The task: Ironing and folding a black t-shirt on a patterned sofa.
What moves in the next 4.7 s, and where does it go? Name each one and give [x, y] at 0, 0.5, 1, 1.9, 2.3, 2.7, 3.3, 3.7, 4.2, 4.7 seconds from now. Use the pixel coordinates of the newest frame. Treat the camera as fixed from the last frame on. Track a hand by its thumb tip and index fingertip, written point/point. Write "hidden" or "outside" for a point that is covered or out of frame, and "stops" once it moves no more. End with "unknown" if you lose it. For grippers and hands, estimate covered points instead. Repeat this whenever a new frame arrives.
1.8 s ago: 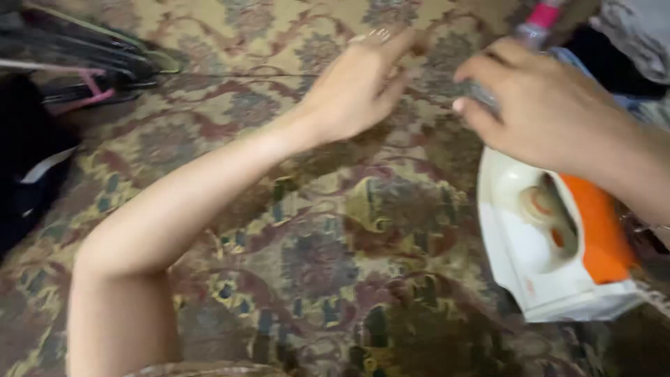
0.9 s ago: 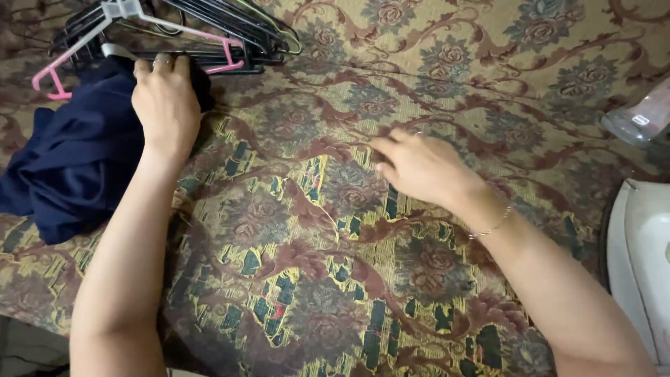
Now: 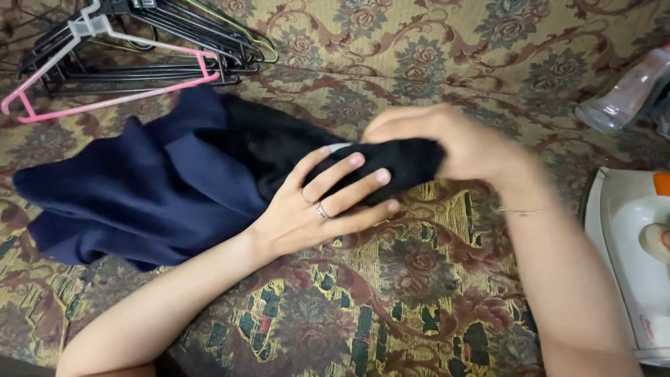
black t-shirt with white trim: [319, 152] [478, 153] [452, 161] [343, 117] [351, 122] [363, 113] [403, 178] [404, 183] [420, 124] [418, 138]
navy blue garment: [141, 188] [158, 171] [118, 169] stops
left hand: [357, 206]/[395, 204] [333, 178]/[365, 154] [238, 119]/[213, 138] [315, 130]/[326, 107] [290, 66]/[327, 79] outside [273, 114]/[305, 99] [339, 133]/[342, 108] [272, 14]/[282, 13] unknown
right hand: [397, 175]/[367, 146] [615, 132]/[578, 120] [537, 143]/[504, 112] [393, 137]/[398, 64] [412, 192]/[392, 154] [663, 104]/[634, 68] [493, 167]/[491, 135] [505, 197]/[513, 184] [655, 72]/[656, 63] [569, 48]/[578, 41]

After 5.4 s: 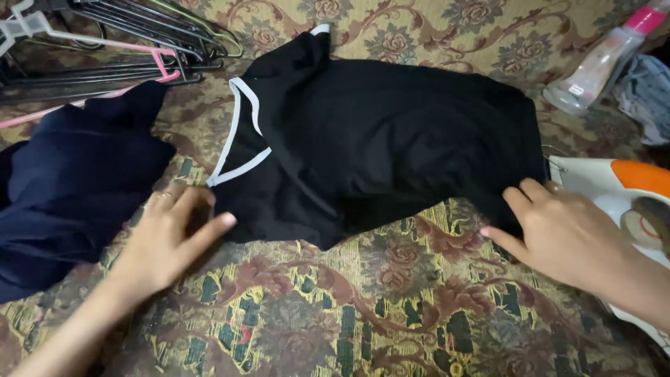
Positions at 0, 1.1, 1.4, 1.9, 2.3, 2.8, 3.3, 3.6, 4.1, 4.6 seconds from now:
black t-shirt with white trim: [382, 141] [372, 179] [372, 179] [380, 210] [374, 217] [341, 219] [347, 227] [361, 227] [395, 210] [386, 216]
left hand: [222, 227]/[218, 207] [188, 244]/[165, 193] [177, 277]/[185, 224] [166, 354]/[179, 277] outside/[153, 294] [192, 321]/[212, 285] [145, 337]/[179, 309] [208, 133]/[208, 119] [253, 82]/[246, 79] [256, 69]/[245, 68]
right hand: [495, 229]/[523, 206] [511, 296]/[513, 263] [552, 283]/[534, 257] [605, 325]/[577, 300] [569, 363]/[557, 320] [297, 359]/[276, 322] outside/[266, 367] [435, 118]/[420, 110] [521, 97]/[529, 82] [518, 102]/[533, 101]

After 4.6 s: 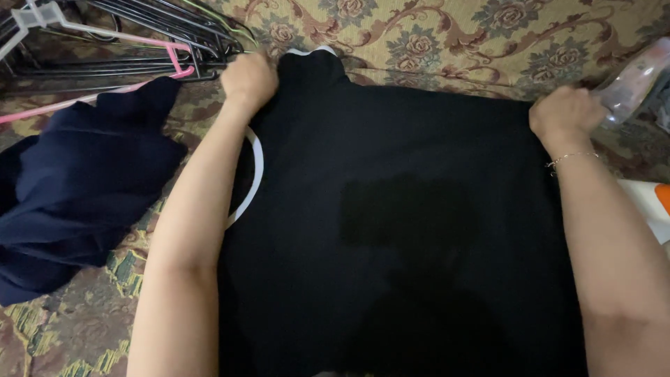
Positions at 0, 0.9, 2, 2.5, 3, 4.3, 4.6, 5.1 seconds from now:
black t-shirt with white trim: [398, 225] [388, 222] [388, 254] [388, 254] [388, 254] [388, 254] [388, 254] [382, 231]
white and orange iron: [649, 207] [649, 207] [649, 207] outside outside outside stops
left hand: [269, 60]/[257, 59] [249, 55]/[242, 56] [304, 268]/[316, 217] outside/[434, 330] outside/[339, 357] [287, 196]/[273, 151] [284, 195]/[267, 149] [316, 171]/[303, 134]
right hand: [546, 107]/[563, 107] [550, 100]/[563, 111] [563, 216]/[574, 166] unknown

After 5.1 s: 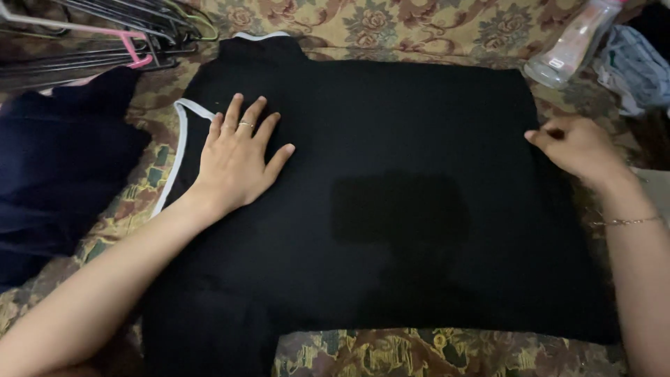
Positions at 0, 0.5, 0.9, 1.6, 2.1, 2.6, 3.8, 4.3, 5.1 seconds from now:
clear spray bottle with pink cap: [572, 47] [572, 47] [572, 47] [572, 47] [572, 47] [572, 47] [572, 47] [572, 47] [590, 66]
left hand: [289, 149]/[273, 114] [287, 150]/[274, 111] [285, 151]/[273, 111] [283, 151]/[271, 111] [281, 150]/[268, 108] [272, 69]/[254, 51] [283, 54]/[252, 32] [516, 232]/[508, 171] outside/[604, 351]
right hand: [529, 137]/[544, 139] [521, 145]/[541, 140] [541, 130]/[547, 137] [506, 89]/[538, 87] [529, 72]/[534, 60] [381, 84]/[385, 63] [468, 143]/[503, 105] [563, 103]/[585, 92] [574, 20]/[587, 7]

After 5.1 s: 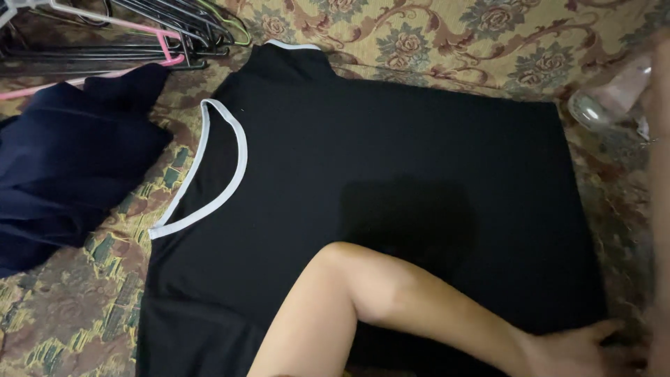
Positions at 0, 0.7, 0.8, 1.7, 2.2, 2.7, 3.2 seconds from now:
clear spray bottle with pink cap: [620, 94] [610, 177] [596, 176] [348, 215] [524, 209] [577, 280] hidden
left hand: outside [245, 83]/[236, 60] [226, 85]/[222, 58] [206, 92]/[206, 74] stops
right hand: [605, 50]/[619, 39] [516, 134]/[525, 122] [504, 133]/[504, 124] [291, 240]/[294, 223] [457, 202]/[454, 179] [503, 290]/[487, 261] unknown

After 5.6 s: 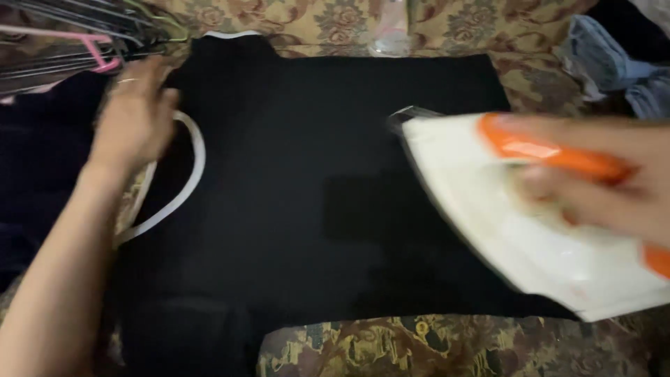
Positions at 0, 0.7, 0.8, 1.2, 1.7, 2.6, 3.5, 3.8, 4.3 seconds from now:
white and orange iron: hidden [431, 259] [479, 260] [544, 267] [313, 234] [250, 150] [293, 184] [289, 134] [418, 145]
left hand: [173, 96]/[164, 65] [233, 219]/[222, 175] [233, 220]/[222, 175] [233, 220]/[221, 174] [210, 209]/[174, 159] [197, 196]/[160, 152] [224, 95]/[218, 96] [223, 84]/[202, 89] [301, 97]/[284, 71]

